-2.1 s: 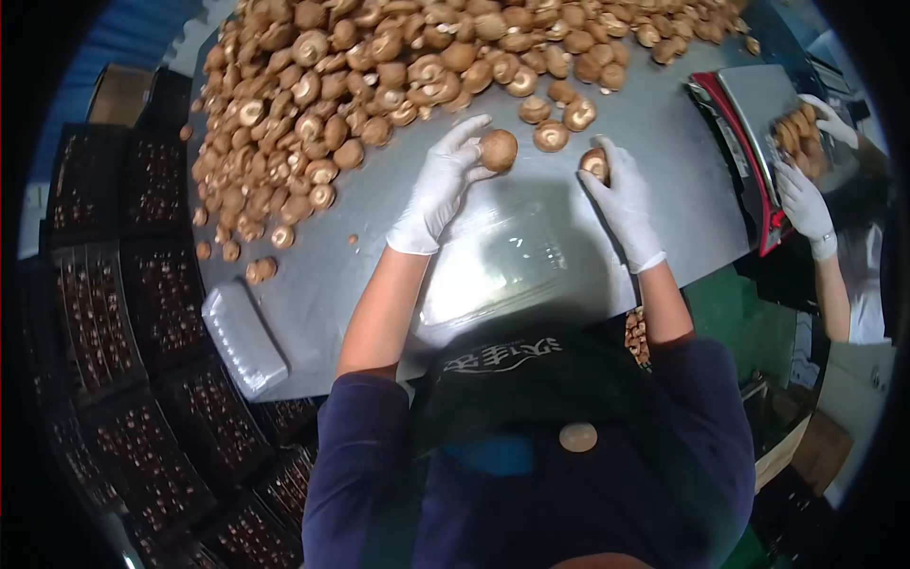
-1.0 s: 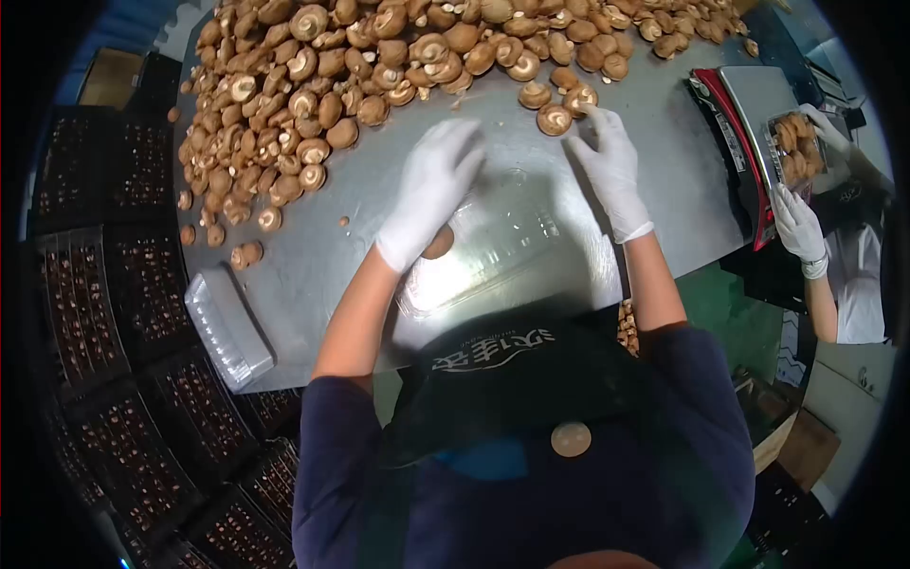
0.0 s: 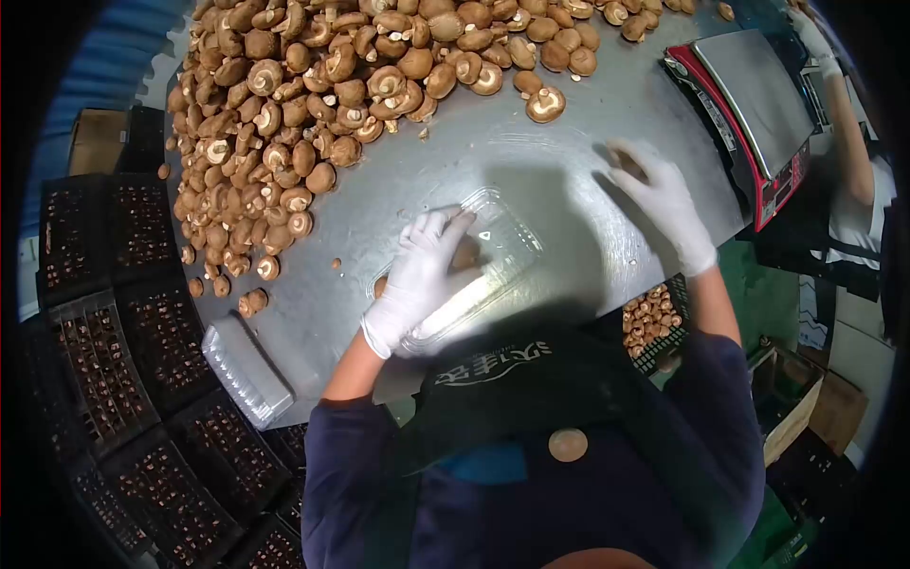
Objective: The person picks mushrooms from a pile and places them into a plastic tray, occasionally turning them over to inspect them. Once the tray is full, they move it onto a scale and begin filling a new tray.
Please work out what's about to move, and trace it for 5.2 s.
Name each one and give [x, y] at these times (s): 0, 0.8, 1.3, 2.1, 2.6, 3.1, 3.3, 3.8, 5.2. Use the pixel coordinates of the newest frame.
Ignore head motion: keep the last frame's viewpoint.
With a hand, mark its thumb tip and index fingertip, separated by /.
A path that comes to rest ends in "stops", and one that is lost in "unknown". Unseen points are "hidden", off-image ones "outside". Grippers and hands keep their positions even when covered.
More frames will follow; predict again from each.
brown mushroom: [464, 255] [413, 257] stops
brown mushroom: [545, 104] [498, 113] [468, 224] [365, 263] [590, 321] hidden hidden hidden hidden
brown mushroom: hidden [582, 58] [500, 211] [455, 267] [449, 246] stops
brown mushroom: hidden hidden [534, 216] [510, 223] [497, 227] stops
brown mushroom: hidden hidden hidden hidden hidden hidden hidden [497, 99] [374, 315]
brown mushroom: hidden hidden hidden hidden hidden hidden hidden [491, 66] [476, 219]
left hand: [470, 263]/[471, 217] [484, 109]/[500, 91] [476, 246]/[470, 208] [383, 274]/[356, 248] [572, 355]/[575, 307] [472, 118]/[461, 89] [482, 73]/[464, 52] [504, 103]/[484, 94] [387, 320]/[368, 300]
right hand: [609, 178]/[613, 150] [575, 70]/[589, 40] [506, 235]/[504, 195] [451, 292]/[456, 260] [527, 166]/[529, 147] [525, 93]/[529, 53] [503, 67]/[497, 29] [508, 81]/[494, 39] [471, 239]/[464, 187]

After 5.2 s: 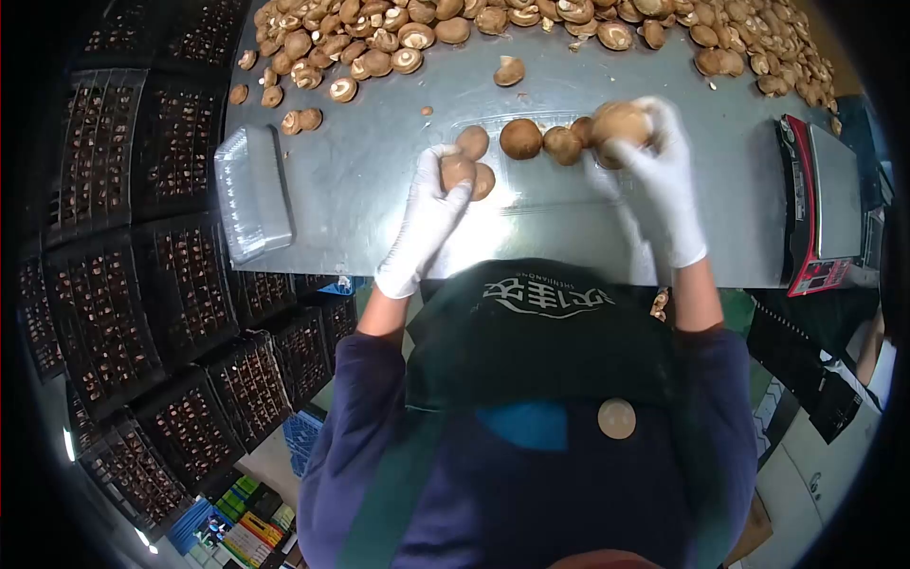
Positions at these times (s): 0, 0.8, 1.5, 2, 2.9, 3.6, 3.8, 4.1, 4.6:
brown mushroom: [456, 172] [527, 173] [544, 175] [514, 177] [506, 191] stops
brown mushroom: [509, 70] [509, 70] [506, 81] [468, 128] [547, 195] stops
brown mushroom: hidden hidden hidden hidden [622, 35] [571, 75] [578, 126] [598, 200] [593, 199]
brown mushroom: hidden hidden hidden hidden [671, 43] [625, 114] [629, 126] [662, 122] [661, 154]
brown mushroom: hidden hidden hidden hidden hidden hidden hidden [680, 144] [670, 181]
left hand: [469, 182]/[458, 154] [527, 192]/[522, 154] [507, 90]/[498, 65] [462, 123]/[465, 111] [620, 44]/[620, 27] [560, 55]/[577, 54] [609, 152]/[600, 112] [595, 228]/[610, 182] [673, 181]/[682, 136]
right hand: [609, 141]/[621, 98] [564, 205]/[558, 174] [654, 230]/[655, 210] [515, 197]/[527, 163] [669, 46]/[667, 38] [617, 98]/[635, 99] [625, 122]/[644, 133] [675, 116]/[664, 130] [685, 143]/[655, 140]

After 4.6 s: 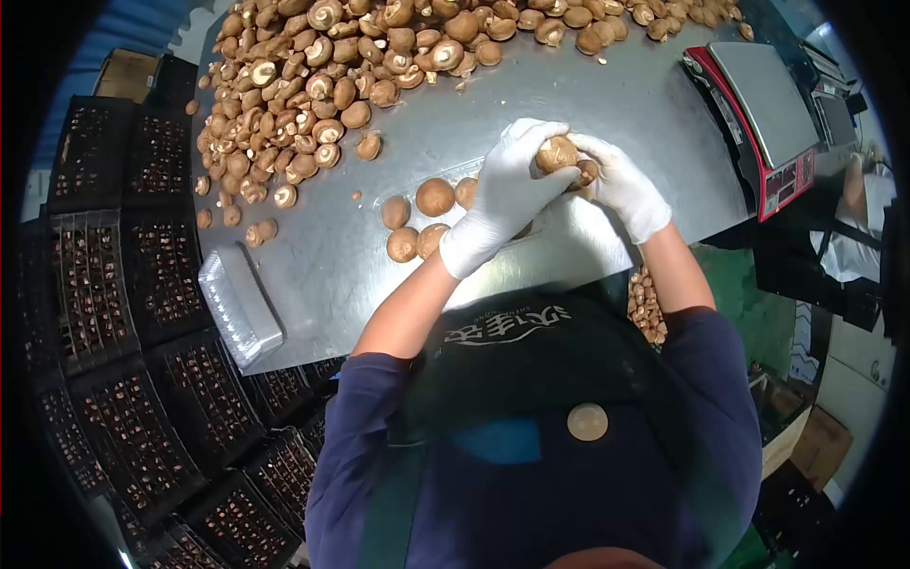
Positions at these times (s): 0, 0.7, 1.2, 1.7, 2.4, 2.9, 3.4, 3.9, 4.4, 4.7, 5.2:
clear plastic tray: [462, 218] [462, 218] [462, 218] [462, 218] [462, 218] [462, 218] [462, 218] [461, 211] [701, 116] [768, 112] [774, 102]
brown mushroom: [395, 212] [395, 212] [395, 212] [395, 212] [395, 212] [395, 212] [396, 208] [396, 205] [644, 66] [733, 67] [747, 67]
brown mushroom: [435, 196] [435, 196] [435, 196] [435, 196] [435, 196] [435, 196] [435, 196] [437, 191] [695, 74] [734, 75] [786, 83]
small brown mushroom: [491, 169] [491, 169] [491, 169] [491, 169] [491, 169] [491, 169] [491, 169] [495, 171] [741, 96] hidden hidden
brown mushroom: [520, 178] [520, 178] [520, 178] [520, 178] [520, 178] [520, 178] [522, 181] [523, 184] [763, 121] [805, 124] [812, 124]
brown mushroom: [402, 245] [402, 245] [402, 245] [402, 245] [402, 245] [402, 245] [403, 243] [403, 241] [646, 101] [735, 90] [753, 90]
brown mushroom: [434, 242] [434, 242] [434, 242] [434, 242] [434, 242] [434, 242] [434, 242] [438, 241] [684, 123] [757, 111] [773, 111]
brown mushroom: [478, 231] [478, 231] [478, 231] [478, 231] [478, 231] [478, 231] [478, 231] [477, 230] [722, 137] [783, 128] [793, 128]
brown mushroom: [518, 219] [512, 221] [512, 221] [512, 221] [512, 221] [512, 221] [512, 221] [514, 219] [754, 146] [802, 141] [809, 140]
brown mushroom: [584, 172] [583, 185] [537, 186] [450, 219] [452, 216] [453, 213] [453, 213] [457, 210] [715, 104] [779, 103] [792, 104]
brown mushroom: hidden hidden hidden hidden hidden [404, 119] [409, 224] [413, 216] [676, 81] [759, 79] [774, 80]
brown mushroom: hidden hidden hidden hidden [616, 18] [562, 85] [480, 201] [496, 193] [759, 115] [804, 116] [818, 119]
brown mushroom: hidden hidden hidden hidden [610, 47] [562, 120] [566, 175] [567, 222] [779, 176] [819, 168] [687, 207]
left hand: [570, 174]/[560, 129] [438, 209]/[442, 193] [511, 221]/[506, 183] [431, 232]/[431, 201] [558, 34]/[546, 17] [398, 123]/[402, 98] [417, 235]/[399, 206] [385, 235]/[388, 223] [634, 83]/[628, 73] [728, 74]/[726, 65] [243, 289]/[222, 286]
right hand: [580, 131]/[553, 142] [596, 179]/[572, 162] [552, 196]/[523, 161] [463, 244]/[437, 208] [628, 41]/[611, 36] [587, 74]/[548, 79] [494, 232]/[489, 176] [550, 203]/[534, 192] [773, 145]/[765, 132] [815, 148]/[809, 141] [686, 179]/[674, 171]

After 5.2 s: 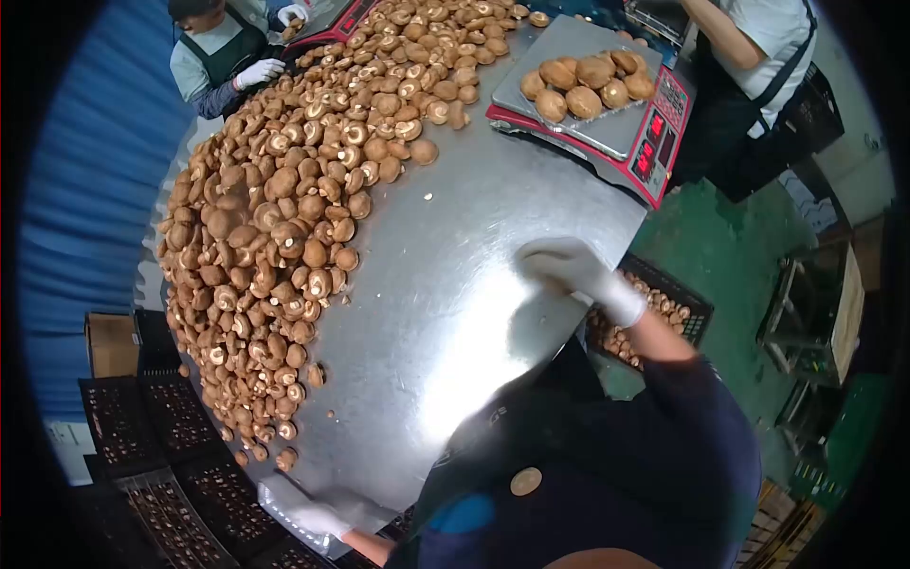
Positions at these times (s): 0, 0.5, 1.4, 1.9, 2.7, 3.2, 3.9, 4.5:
clear plastic tray: [301, 512] [304, 516] [425, 382] stops
brown mushroom: [557, 282] [437, 356] [416, 393] stops
brown mushroom: hidden hidden [331, 359] [335, 346] [362, 339] [360, 365] [407, 381] [407, 381]
brown mushroom: hidden hidden [294, 314] [299, 306] [386, 320] [551, 294] hidden hidden
brown mushroom: hidden hidden hidden hidden [391, 293] [363, 280] stops
left hand: [293, 502]/[277, 505] [310, 530]/[304, 527] [319, 387]/[301, 379] [306, 376]/[305, 359] [336, 382]/[311, 344] [330, 397]/[334, 378] [290, 407]/[269, 404] [281, 402]/[266, 399]
right hand: [536, 264]/[523, 264] [432, 362]/[416, 354] [306, 334]/[291, 316] [286, 308]/[290, 300] [375, 331]/[373, 325] [537, 284]/[538, 270] [319, 385]/[299, 376] [291, 379]/[285, 368]

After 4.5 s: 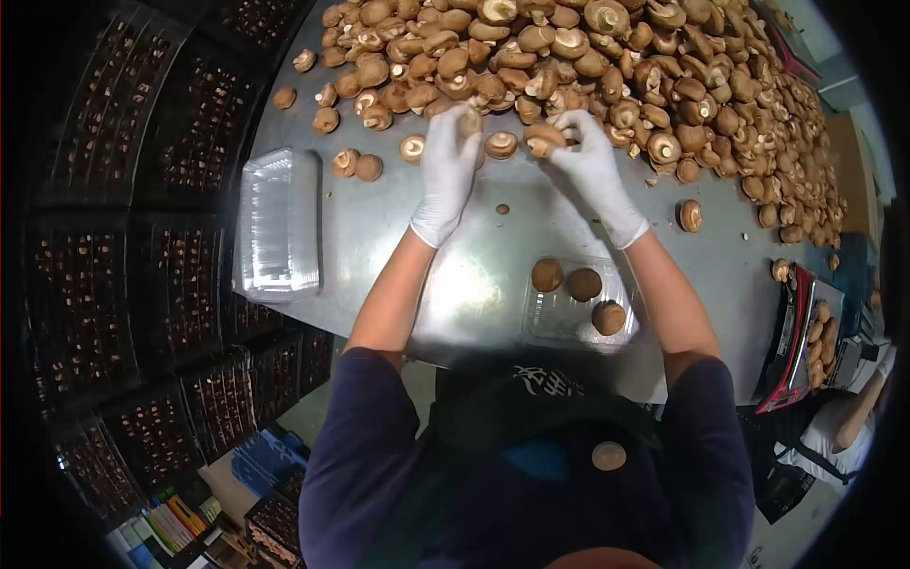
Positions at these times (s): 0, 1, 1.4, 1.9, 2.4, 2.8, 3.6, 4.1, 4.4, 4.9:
small brown mushroom: [583, 283] [620, 286] stops
brown mushroom: [690, 215] [690, 215] [690, 215] [690, 215] [709, 203] hidden hidden hidden hidden hidden
brown mushroom: [543, 139] [647, 289] [640, 288] stops
brown mushroom: hidden [672, 315] [702, 298] [667, 295] stops
brown mushroom: [468, 125] [531, 227] [556, 276] stops
brown mushroom: hidden hidden [537, 261] [556, 313] stops
brown mushroom: hidden hidden hidden hidden [676, 154] [657, 170] [593, 320] [586, 315] stops
brown mushroom: hidden hidden hidden hidden hidden [690, 140] [648, 324] [644, 316] stops
brown mushroom: hidden hidden hidden hidden hidden [695, 175] [667, 347] [686, 329] [664, 319] [662, 320]
brown mushroom: hidden hidden hidden hidden hidden hidden [601, 207] [601, 207] [566, 230] [544, 216]
brown mushroom: hidden hidden hidden hidden hidden hidden [716, 268] [716, 268] [716, 268] [780, 312]
left hand: [475, 133]/[467, 110] [616, 303]/[627, 281] [535, 217]/[561, 234] [551, 329]/[573, 296] [667, 168]/[685, 144] [654, 162]/[658, 135] [585, 345]/[606, 311] [562, 299]/[575, 269] [567, 227]/[555, 199] [545, 202]/[533, 189]
right hand: [542, 147]/[546, 129] [665, 292]/[648, 280] [725, 278]/[708, 269] [664, 316]/[670, 300] [724, 201]/[708, 186] [696, 153]/[710, 132] [645, 347]/[665, 315] [675, 332]/[690, 310] [656, 326]/[679, 308] [760, 309]/[782, 304]

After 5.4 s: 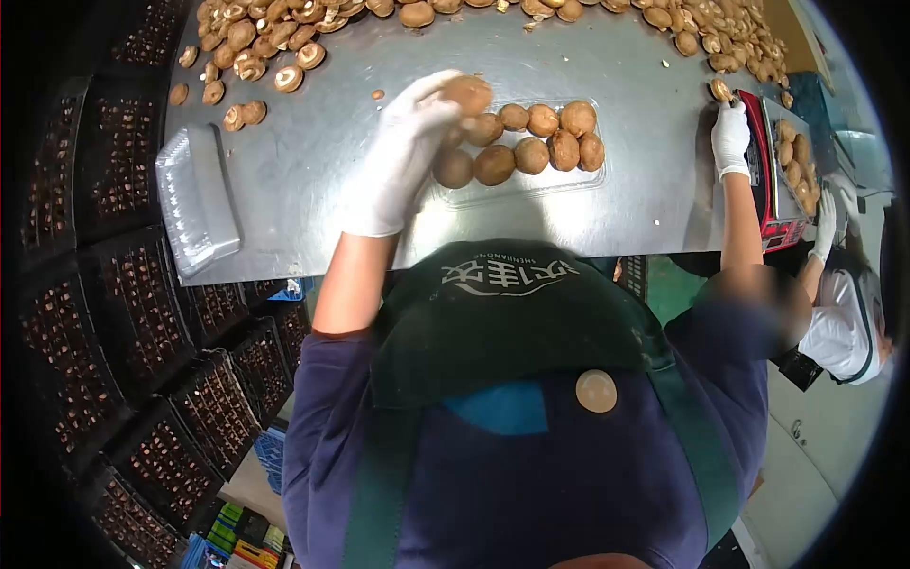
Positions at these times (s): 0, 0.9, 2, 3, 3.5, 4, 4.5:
clear plastic tray: [518, 151] [518, 151] [518, 151] [785, 168] [794, 171] stops
clear plastic tray: hidden hidden hidden hidden [219, 197] [197, 196] [498, 162]
brown mushroom: [532, 155] [532, 155] [532, 155] [791, 181] [802, 189] [802, 189] hidden
brown mushroom: [483, 129] [483, 129] [483, 129] [786, 146] [795, 154] [795, 154] hidden
brown mushroom: [577, 118] [577, 118] [577, 118] [818, 183] [827, 197] hidden hidden
brown mushroom: [446, 132] [446, 132] [446, 132] [762, 124] [783, 136] [783, 136] hidden
brown mushroom: [454, 168] [454, 168] [454, 168] [757, 150] [781, 160] [781, 160] hidden
brown mushroom: [495, 165] [495, 165] [495, 165] [773, 166] [794, 178] [794, 178] hidden
brown mushroom: [466, 97] hidden [521, 120] [799, 160] [812, 171] [812, 171] hidden
brown mushroom: [709, 138] [621, 154] hidden hidden hidden hidden hidden
brown mushroom: hidden [574, 145] [572, 151] [803, 195] [813, 199] [813, 199] hidden
left hand: [455, 106]/[461, 79] [570, 162]/[570, 116] [410, 156]/[414, 147] [763, 130]/[761, 124] [257, 91]/[235, 76] [200, 216]/[195, 214] [466, 220]/[481, 192]
right hand: [722, 107]/[726, 106] [602, 172]/[624, 138] [652, 212]/[648, 195] [806, 212]/[806, 199] [714, 209]/[720, 201] [587, 160]/[583, 143] [685, 24]/[703, 18]

